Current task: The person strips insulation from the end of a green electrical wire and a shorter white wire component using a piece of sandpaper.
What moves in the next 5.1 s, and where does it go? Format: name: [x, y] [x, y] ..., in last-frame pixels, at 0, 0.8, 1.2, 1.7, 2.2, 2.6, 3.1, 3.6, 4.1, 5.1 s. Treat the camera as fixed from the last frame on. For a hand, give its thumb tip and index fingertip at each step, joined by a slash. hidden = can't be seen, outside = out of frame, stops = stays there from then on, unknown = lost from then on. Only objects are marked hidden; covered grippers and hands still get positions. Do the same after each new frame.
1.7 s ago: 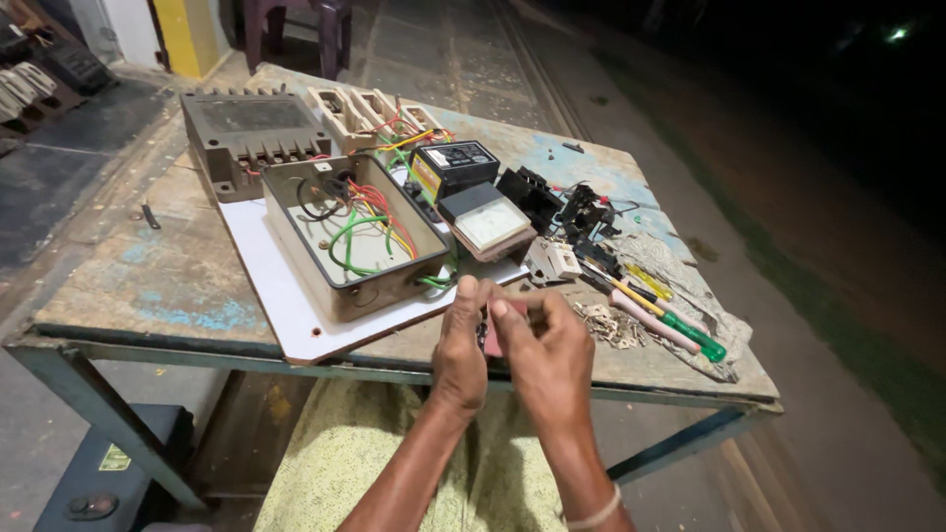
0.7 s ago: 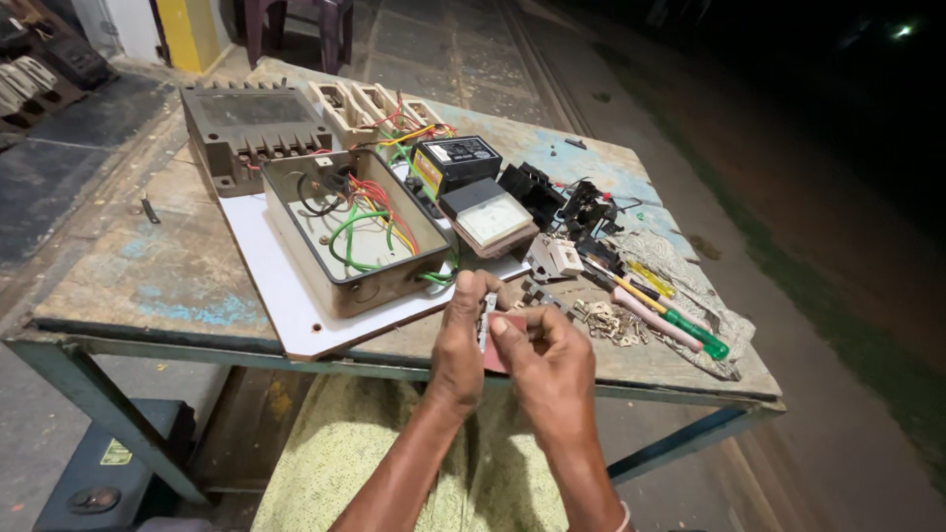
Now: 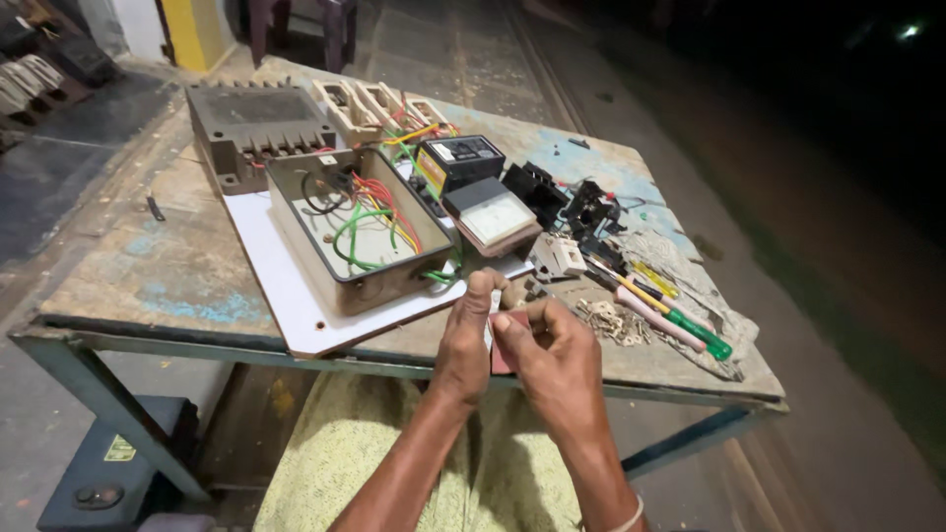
small reddish sandpaper piece: [506, 338] [533, 331] [536, 331] [540, 319] [539, 323] [497, 326] [488, 323] stops
small gray metal component: [491, 318] [501, 344] [496, 338] [492, 322] [483, 320] stops
left hand: [474, 280]/[513, 302] [500, 307]/[511, 310] [491, 297]/[503, 288] [468, 292]/[493, 288] [459, 288]/[485, 294] [461, 292]/[493, 294] [460, 294]/[496, 296] [467, 294]/[501, 296] [466, 293]/[501, 295] [466, 299]/[502, 306]
right hand: [504, 312]/[508, 319] [542, 309]/[539, 314] [539, 324]/[547, 297] [514, 341]/[535, 293] [535, 334]/[523, 337] [507, 347]/[505, 320] [497, 345]/[498, 321] [497, 342]/[494, 312] [494, 349]/[489, 311] [506, 354]/[500, 319]

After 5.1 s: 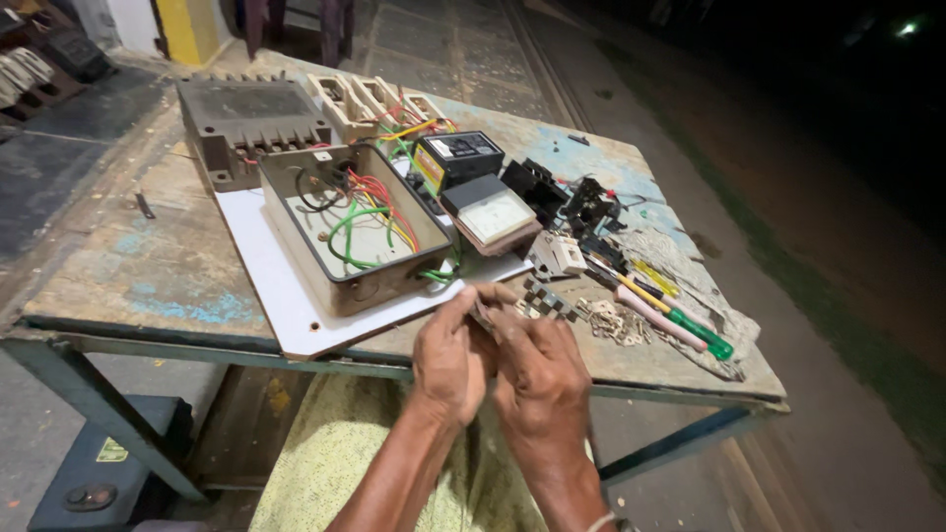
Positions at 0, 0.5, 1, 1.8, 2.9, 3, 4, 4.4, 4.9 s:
small reddish sandpaper piece: [483, 313] [486, 317] [487, 317] [483, 328] [486, 341] [493, 343] [491, 342] [483, 339] [492, 344]
right hand: [503, 349]/[497, 312] [512, 358]/[494, 321] [513, 356]/[498, 318] [513, 364]/[493, 330] [515, 375]/[498, 342] [520, 375]/[502, 339] [516, 371]/[503, 343] [513, 376]/[495, 344] [515, 367]/[503, 341]

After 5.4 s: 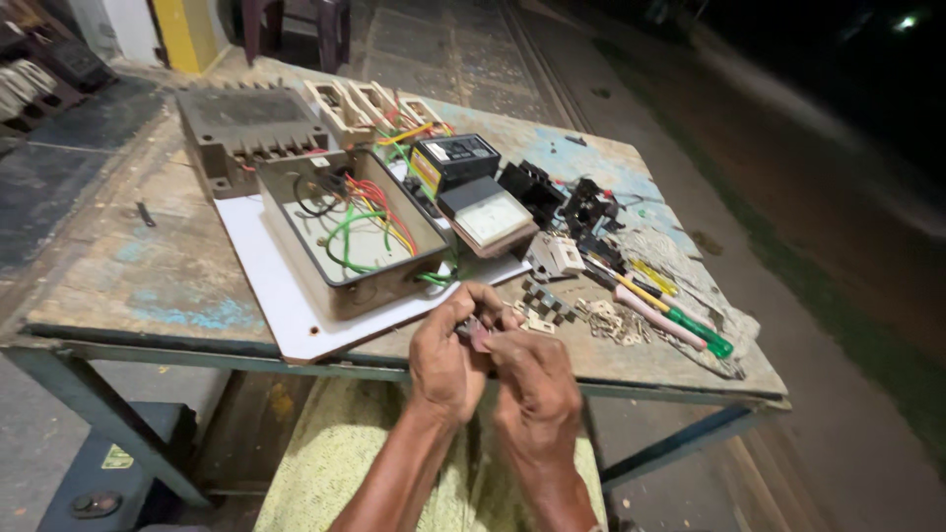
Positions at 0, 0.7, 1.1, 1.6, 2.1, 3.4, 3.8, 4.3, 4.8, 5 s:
small reddish sandpaper piece: [482, 338] [490, 341] [491, 341] [494, 341] [541, 346] [489, 317] [489, 320] [487, 319] [481, 316] [468, 296]
small gray metal component: [470, 330] [473, 332] [473, 332] [475, 333] [481, 330] [478, 307] stops
left hand: [462, 303]/[491, 306] [462, 302]/[490, 303] [460, 300]/[488, 305] [463, 305]/[484, 311] [449, 307]/[476, 301] [416, 279]/[490, 271] [406, 283]/[490, 277] stops
right hand: [508, 366]/[488, 338] [516, 361]/[499, 336] [520, 370]/[498, 342] [528, 376]/[508, 341] [552, 348]/[547, 334] [493, 345]/[498, 323] [496, 347]/[495, 326] [497, 346]/[496, 329] [490, 341]/[488, 324] [475, 327]/[476, 307]

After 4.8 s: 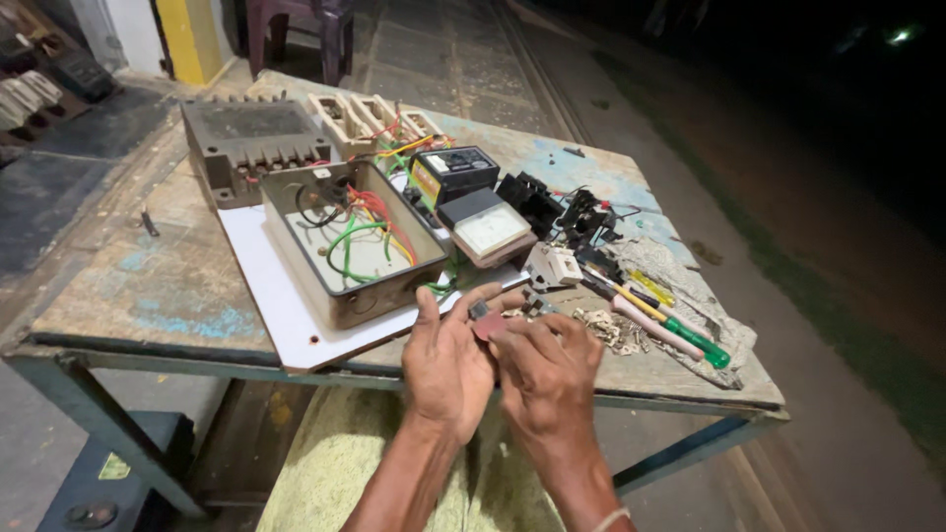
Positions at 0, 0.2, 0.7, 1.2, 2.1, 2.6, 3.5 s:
small reddish sandpaper piece: [489, 327] [476, 306] [481, 318] [512, 319] [506, 340] [504, 326] [513, 333]
small gray metal component: [482, 315] [485, 318] [491, 327] [497, 336] [491, 318] [488, 322] [497, 327]
left hand: [414, 293]/[499, 286] [418, 295]/[502, 290] [478, 313]/[500, 293] [472, 304]/[497, 294] [452, 276]/[497, 296] [448, 279]/[502, 289] [461, 283]/[495, 285]
right hand: [498, 351]/[496, 335] [483, 337]/[484, 317] [487, 348]/[489, 323] [509, 327]/[512, 324] [502, 335]/[511, 352] [499, 321]/[513, 344] [504, 320]/[518, 338]

